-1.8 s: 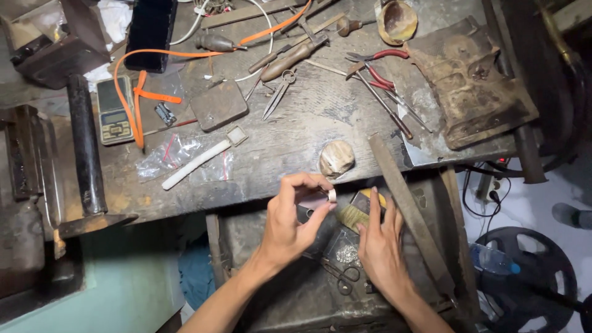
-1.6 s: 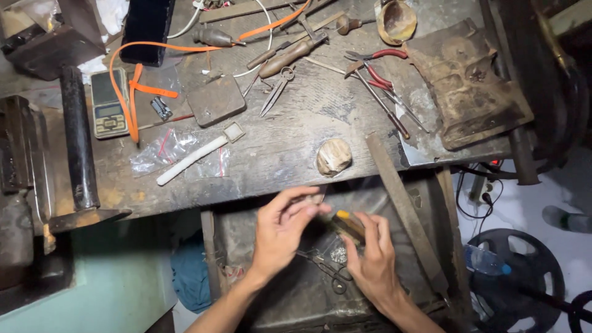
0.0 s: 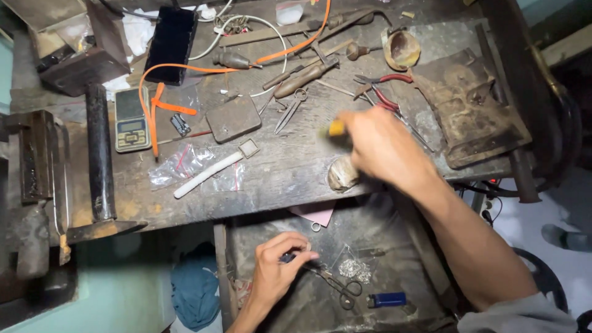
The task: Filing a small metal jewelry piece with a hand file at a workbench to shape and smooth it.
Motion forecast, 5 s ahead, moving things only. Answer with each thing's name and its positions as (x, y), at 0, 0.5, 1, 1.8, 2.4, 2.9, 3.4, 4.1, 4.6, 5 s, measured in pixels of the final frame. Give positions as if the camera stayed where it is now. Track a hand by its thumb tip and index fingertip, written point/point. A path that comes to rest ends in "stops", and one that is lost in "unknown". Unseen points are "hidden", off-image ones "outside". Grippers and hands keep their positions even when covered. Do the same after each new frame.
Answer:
yellow-handled bristle brush: (337, 132) (322, 130) (309, 149) (289, 180) (330, 273) (355, 165) (346, 183) (349, 200) (415, 184) (338, 135)
left hand: (319, 256)/(310, 250) (308, 243)/(304, 245) (304, 241)/(305, 231) (308, 244)/(306, 232) (306, 244)/(306, 241) (318, 249)/(321, 250) (305, 245)/(303, 233) (311, 247)/(310, 238) (312, 249)/(312, 242) (316, 252)/(316, 242)
right hand: (363, 146)/(340, 132) (318, 148)/(309, 135) (322, 183)/(300, 166) (326, 193)/(297, 178) (332, 282)/(334, 266) (376, 179)/(356, 158) (371, 200)/(343, 188) (376, 223)/(345, 200) (418, 206)/(420, 183) (371, 145)/(338, 142)

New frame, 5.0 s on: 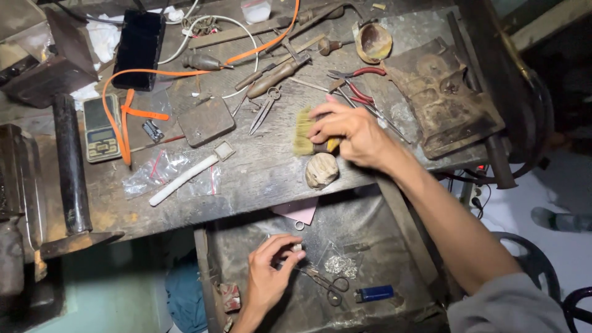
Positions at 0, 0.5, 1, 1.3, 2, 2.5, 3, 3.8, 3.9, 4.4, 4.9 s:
yellow-handled bristle brush: (314, 135) (358, 166) (336, 198) (310, 189) (311, 215) (311, 230) (338, 266) (339, 288) (339, 290) (339, 285) (339, 279)
thick silver ring: (297, 247) (297, 248) (294, 244) (291, 234) (293, 242) hidden hidden (293, 180) stops
left hand: (302, 252)/(302, 242) (302, 253)/(302, 244) (298, 247)/(298, 240) (297, 237)/(295, 228) (296, 244)/(298, 237) (281, 236)/(287, 237) (324, 256)/(342, 244) (305, 204)/(299, 193) (344, 246)/(321, 217) (313, 245)/(338, 230) (307, 235)/(297, 220)
right hand: (348, 143)/(315, 141) (368, 187)/(355, 174) (382, 216)/(337, 202) (338, 206)/(321, 179) (321, 223)/(277, 185) (340, 251)/(310, 231) (342, 275)/(340, 249) (342, 290)/(352, 267) (355, 273)/(348, 266) (358, 284)/(344, 233) (343, 251)/(350, 249)

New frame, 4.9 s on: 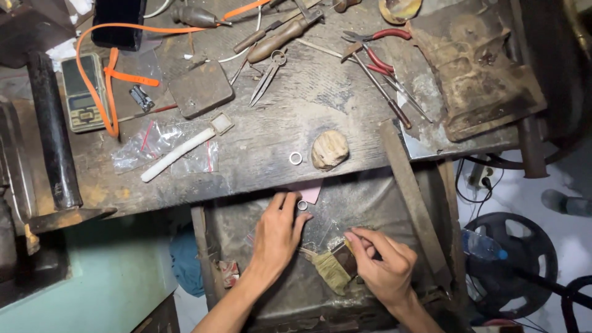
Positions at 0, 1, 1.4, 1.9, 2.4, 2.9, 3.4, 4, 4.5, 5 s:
thick silver ring: (295, 158) (295, 158) (313, 153) (321, 158) (321, 157) (325, 142) (320, 136) (326, 137) (330, 135) (340, 130)
large flat file: (414, 201) (417, 197) (419, 204) (364, 207) (404, 209) (403, 212) (403, 212) (403, 212) (406, 216) (373, 26)
small red-handled file: (337, 55) (337, 55) (337, 55) (337, 55) (337, 55) (337, 55) (336, 56) (399, 129) (391, 80) (382, 31)
left hand: (308, 212)/(298, 196) (285, 191)/(285, 168) (316, 160)/(313, 145) (322, 166)/(322, 146) (326, 168)/(323, 162) (333, 151)/(331, 147) (330, 145)/(319, 126) (331, 147)/(329, 130) (333, 146)/(332, 131) (347, 137)/(342, 123)
right hand: (346, 234)/(354, 232) (408, 231)/(419, 213) (421, 256)/(438, 234) (385, 273)/(384, 251) (403, 256)/(426, 228) (359, 78)/(355, 72) (363, 62)/(361, 64) (389, 133)/(398, 118) (409, 273)/(436, 270) (361, 67)/(388, 79)

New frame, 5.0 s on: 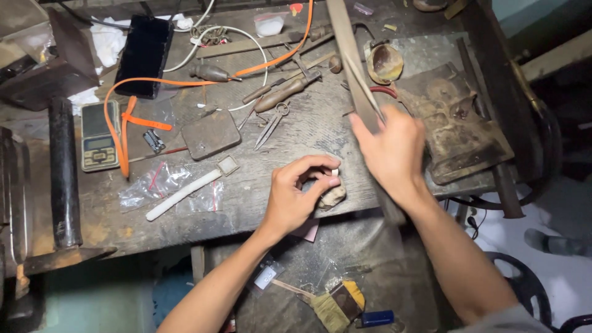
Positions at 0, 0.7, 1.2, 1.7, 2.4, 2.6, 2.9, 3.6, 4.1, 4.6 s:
thick silver ring: (335, 172) (338, 172) (344, 179) (340, 177) (343, 182) (341, 179) stops
large flat file: (361, 93) (350, 87) stops
small red-handled file: (367, 93) (362, 145) (366, 216) (396, 204) (368, 221) (364, 216) (350, 191) (363, 211) (361, 209) (355, 200)
left hand: (341, 178)/(336, 165) (340, 178)/(340, 165) (344, 184)/(347, 173) (339, 182)/(340, 172) (340, 183)/(346, 178) (337, 181)/(333, 152) (332, 177)/(314, 150) (335, 180)/(316, 158) (334, 180)/(315, 160) (332, 180)/(312, 162)
right hand: (350, 118)/(374, 128) (378, 173)/(370, 160) (374, 242)/(376, 228) (399, 227)/(402, 216) (378, 244)/(376, 234) (373, 238)/(370, 227) (352, 208)/(350, 195) (367, 236)/(367, 221) (364, 232)/(364, 218) (363, 223)/(359, 212)

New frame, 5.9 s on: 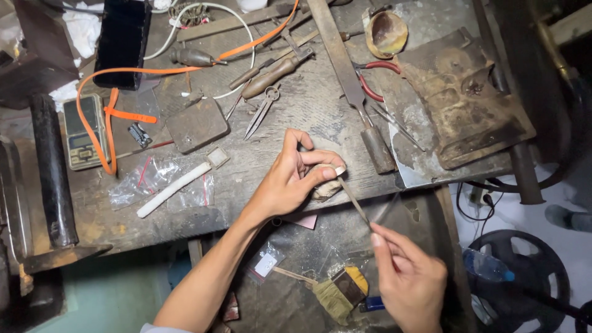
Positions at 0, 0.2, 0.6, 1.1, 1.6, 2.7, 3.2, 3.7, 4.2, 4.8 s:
small red-handled file: (364, 216) (344, 180) (355, 198) (353, 194) (350, 189) (342, 183) (343, 186) (346, 192) (347, 199) (360, 218)
right hand: (374, 240)/(375, 225) (352, 197)/(349, 187) (363, 218)/(361, 208) (360, 214)/(359, 206) (355, 207)/(353, 199) (344, 199)/(345, 183) (347, 208)/(348, 193) (353, 218)/(352, 200) (356, 227)/(354, 209) (369, 250)/(369, 233)

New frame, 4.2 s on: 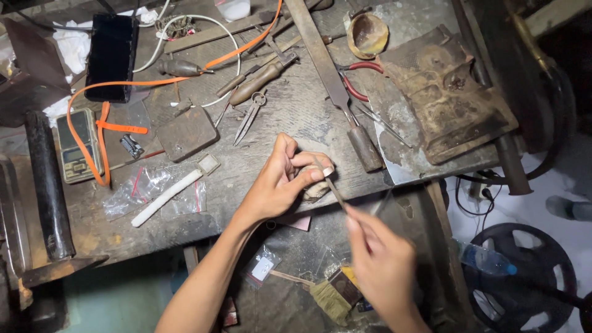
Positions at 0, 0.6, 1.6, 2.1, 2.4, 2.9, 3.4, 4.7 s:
small red-handled file: (339, 199) (352, 216) (354, 215) (352, 213) (323, 167) (323, 170) (325, 168) (348, 205)
right hand: (349, 225)/(346, 208) (363, 248)/(362, 231) (366, 241)/(367, 229) (359, 240)/(361, 221) (333, 189)/(330, 180) (337, 195)/(330, 180) (340, 191)/(335, 177) (359, 231)/(354, 213)

